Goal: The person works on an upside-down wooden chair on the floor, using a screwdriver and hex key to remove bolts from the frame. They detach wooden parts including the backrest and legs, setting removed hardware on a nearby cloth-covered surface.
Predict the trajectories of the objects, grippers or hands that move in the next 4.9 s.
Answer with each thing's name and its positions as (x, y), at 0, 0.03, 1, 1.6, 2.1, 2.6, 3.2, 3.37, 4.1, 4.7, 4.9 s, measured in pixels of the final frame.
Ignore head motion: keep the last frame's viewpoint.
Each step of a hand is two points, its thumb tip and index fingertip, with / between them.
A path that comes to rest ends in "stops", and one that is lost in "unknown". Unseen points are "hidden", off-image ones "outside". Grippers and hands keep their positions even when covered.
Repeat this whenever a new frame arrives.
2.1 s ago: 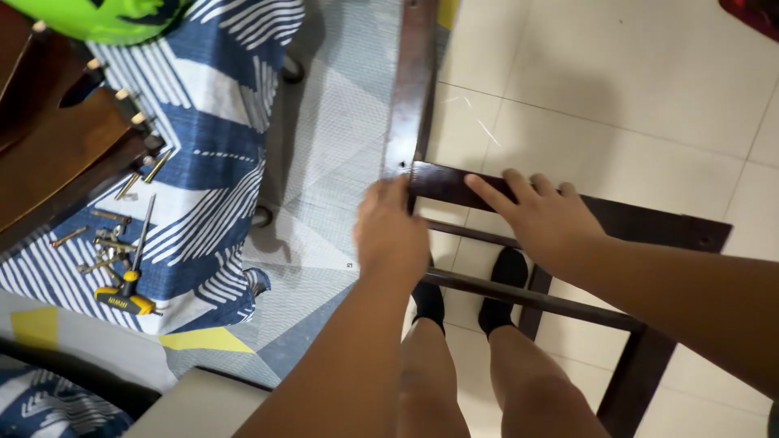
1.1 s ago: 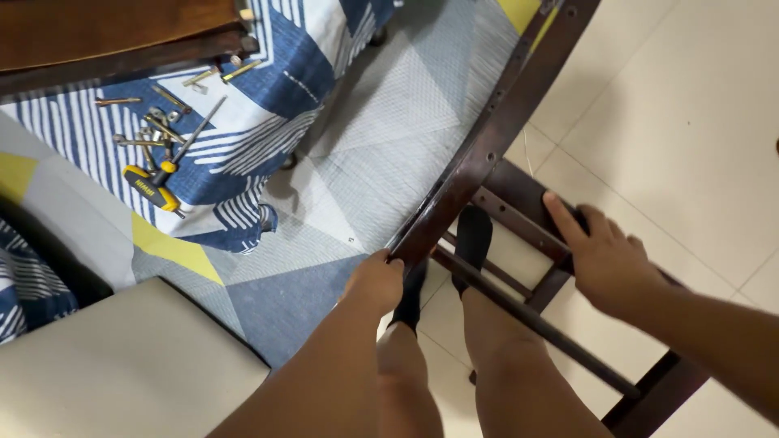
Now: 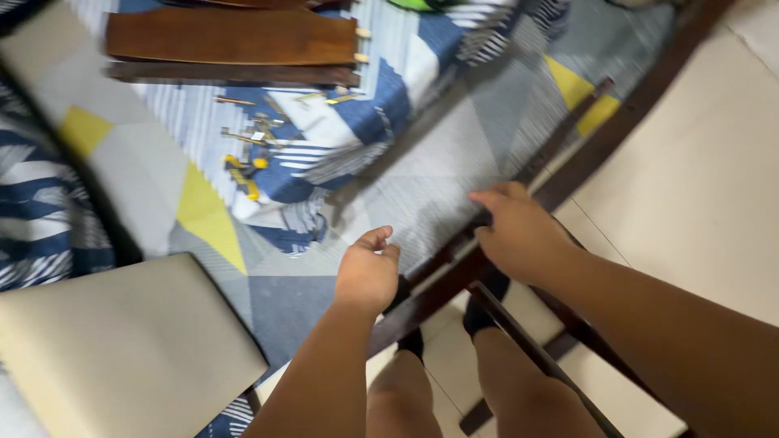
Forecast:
yellow and black T-handle hex key: (251, 170) (251, 170) (259, 163) (320, 185) (344, 210) (330, 200) (346, 207) (350, 208) (470, 228) (605, 324) (584, 342)
long metal bolt: hidden hidden hidden hidden hidden hidden hidden (187, 139) (393, 169) (537, 233) (516, 256)
small silver barrel nut: hidden hidden hidden hidden hidden hidden hidden hidden (438, 163) (591, 254) (571, 285)
left hand: (394, 246)/(388, 231) (384, 244)/(378, 229) (250, 185)/(238, 153) (304, 194)/(314, 195) (230, 137)/(213, 140) (189, 135)/(203, 143) (214, 142)/(205, 151) (214, 138)/(208, 147) (430, 169)/(433, 176) (561, 251)/(551, 260) (530, 267)/(531, 277)
right hand: (485, 235)/(477, 197) (470, 232)/(461, 195) (300, 200)/(305, 185) (302, 149)/(299, 161) (320, 179)/(313, 190) (305, 164)/(298, 175) (320, 173)/(314, 183) (318, 175)/(318, 181) (452, 173)/(442, 159) (602, 264)/(585, 253) (584, 291)/(565, 281)

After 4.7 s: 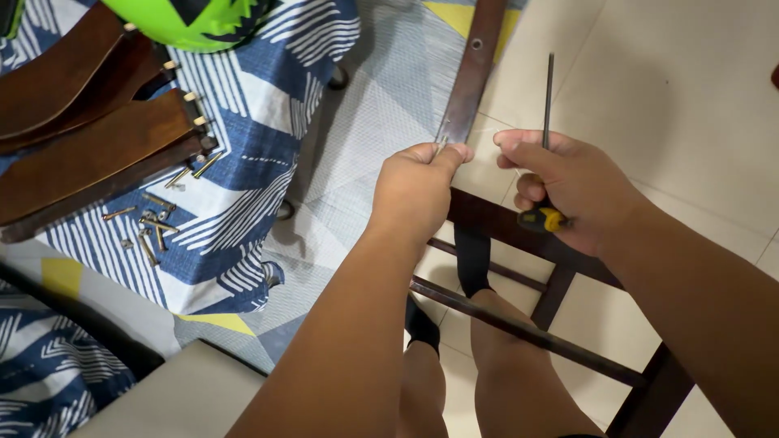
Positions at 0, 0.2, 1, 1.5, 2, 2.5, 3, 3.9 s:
dark wooden chair frame: (511, 231) (511, 231) (511, 231) (511, 231) (511, 231) (485, 272) (464, 272) (441, 275)
yellow and black T-handle hex key: (544, 201) (541, 226) (527, 263) (514, 257) (513, 255) (515, 229) (470, 231) (455, 232)
long metal bolt: (438, 148) (440, 179) (453, 209) (425, 199) (427, 203) (392, 207) (375, 223) (365, 230)
small silver barrel nut: (500, 144) (505, 180) (483, 209) (456, 201) (456, 206) (457, 212) hidden hidden
left hand: (463, 154)/(465, 166) (454, 182)/(465, 191) (476, 215)/(474, 216) (441, 194)/(445, 208) (447, 203)/(445, 213) (410, 207)/(413, 210) (402, 236)/(383, 223) (386, 242)/(374, 225)
right hand: (509, 148)/(499, 145) (516, 180)/(501, 180) (489, 217)/(482, 211) (467, 220)/(465, 195) (459, 216)/(460, 208) (461, 212)/(465, 222) (425, 232)/(424, 239) (407, 232)/(425, 235)

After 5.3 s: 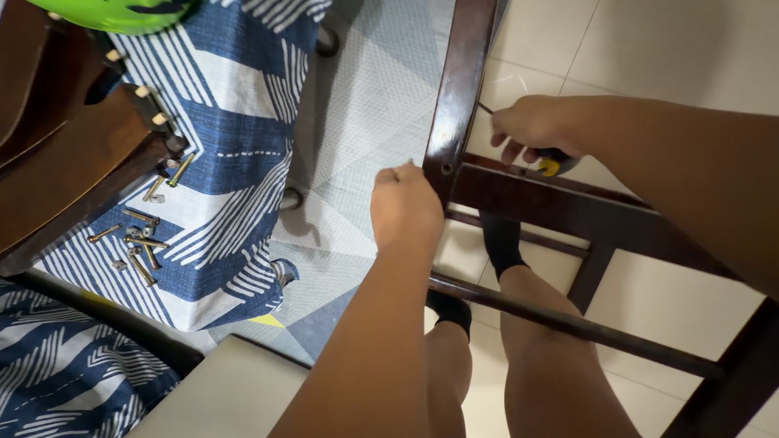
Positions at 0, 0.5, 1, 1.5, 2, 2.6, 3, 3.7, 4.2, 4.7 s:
yellow and black T-handle hex key: (542, 155) (581, 228) (551, 287) (547, 272) (532, 269) (506, 256) (494, 246) (450, 205) (471, 212) (476, 188)
long metal bolt: (404, 170) (468, 173) (459, 188) (461, 167) stops
left hand: (407, 166)/(415, 173) (471, 167)/(471, 180) (459, 167)/(459, 179) (451, 147)/(456, 174) (460, 167)/(461, 165) (444, 177)/(450, 176) (442, 179)/(445, 177) (465, 189)/(403, 196) (495, 223)/(486, 183) (474, 211)/(459, 176)
right hand: (493, 131)/(495, 151) (543, 179)/(535, 186) (517, 233)/(503, 240) (523, 222)/(503, 223) (504, 219)/(487, 227) (477, 208)/(463, 225) (475, 200)/(462, 209) (471, 176)/(449, 187) (522, 224)/(502, 162) (499, 226)/(520, 136)

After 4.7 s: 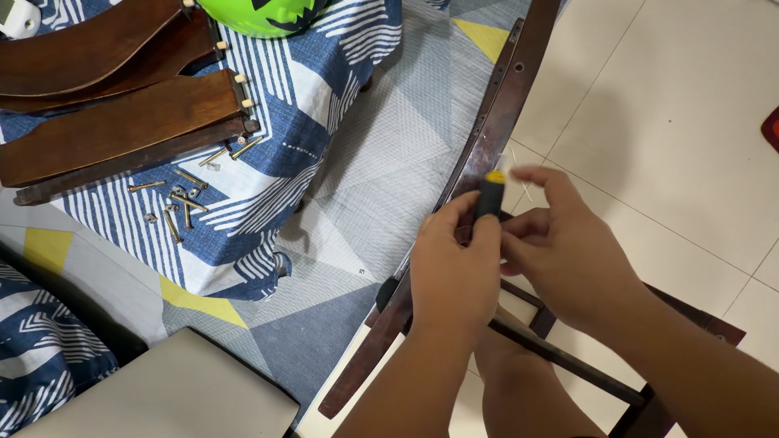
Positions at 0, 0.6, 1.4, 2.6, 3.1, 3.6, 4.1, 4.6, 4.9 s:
yellow and black T-handle hex key: (488, 207) (497, 200) (485, 220) (517, 219) (503, 212) (491, 222) (500, 215) (509, 210) (501, 212)
left hand: (489, 217)/(478, 197) (490, 199)/(466, 190) (496, 218)/(478, 214) (503, 212)/(464, 222) (485, 196)/(469, 192) (482, 198)/(487, 196) (488, 202)/(477, 196) (487, 211)/(498, 232) (474, 196)/(481, 198)
right hand: (500, 235)/(519, 181) (512, 237)/(524, 255) (519, 240)/(533, 227) (508, 235)/(529, 191) (520, 196)/(513, 173) (491, 231)/(498, 262) (518, 229)/(524, 206) (507, 230)/(527, 180) (504, 230)/(521, 246)

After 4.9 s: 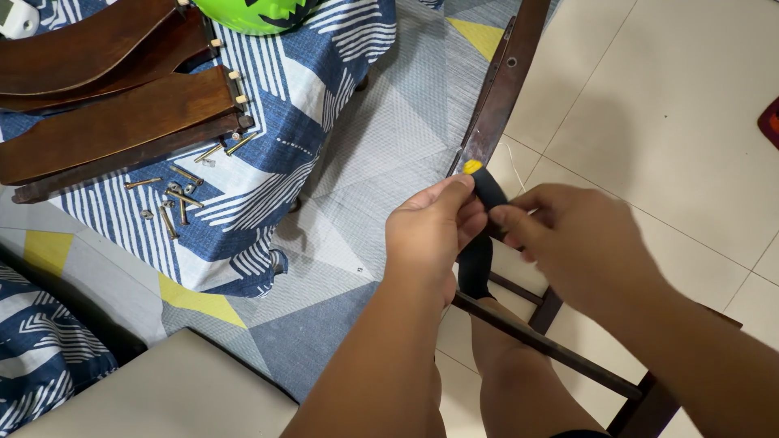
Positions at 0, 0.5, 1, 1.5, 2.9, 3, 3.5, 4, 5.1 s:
yellow and black T-handle hex key: (489, 195) (497, 199) (491, 196) (481, 214) (468, 222) (462, 221) (481, 217) (465, 214) (481, 219)
left hand: (462, 179)/(470, 183) (483, 192)/(479, 187) (475, 187)/(469, 189) (468, 189)/(474, 188) (463, 200)/(443, 209) (462, 192)/(441, 198) (467, 202)/(432, 222) (492, 211)/(474, 207) (499, 221)/(483, 202)
right hand: (492, 212)/(510, 229) (491, 204)/(515, 176) (487, 213)/(503, 161) (492, 220)/(501, 251) (494, 230)/(503, 228) (481, 232)/(484, 227) (478, 235)/(494, 196) (469, 235)/(469, 254) (460, 255)/(495, 225)

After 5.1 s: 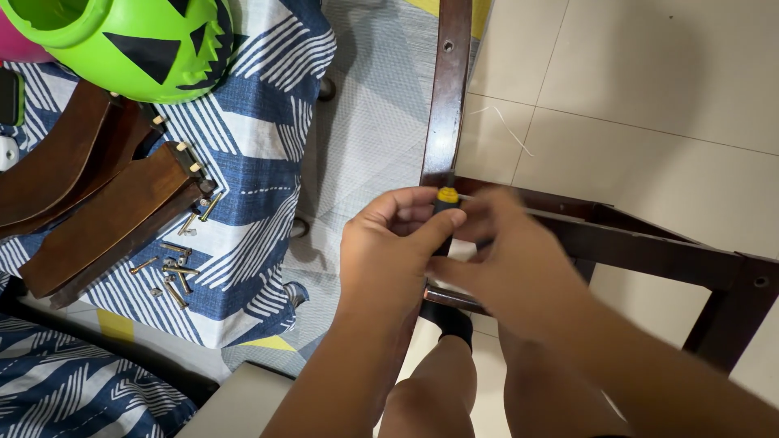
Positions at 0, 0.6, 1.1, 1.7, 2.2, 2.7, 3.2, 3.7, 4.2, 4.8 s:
yellow and black T-handle hex key: (444, 219) (434, 240) (448, 236) (425, 228) (431, 217) (440, 233) (432, 224) (425, 235) (445, 225) (450, 216)
left hand: (457, 220)/(441, 201) (416, 226)/(421, 260) (419, 220)/(427, 224) (423, 203)/(444, 199) (436, 191)/(444, 203) (434, 203)/(456, 206) (431, 198)/(435, 207) (439, 208)/(456, 213) (452, 190)/(474, 205) (446, 190)/(456, 198)
right hand: (433, 261)/(467, 217) (440, 260)/(466, 233) (422, 230)/(443, 210) (455, 220)/(438, 223) (458, 234)/(461, 196) (458, 224)/(452, 208) (439, 240)/(441, 204) (437, 246)/(423, 188) (433, 247)/(455, 173) (442, 243)/(460, 200)

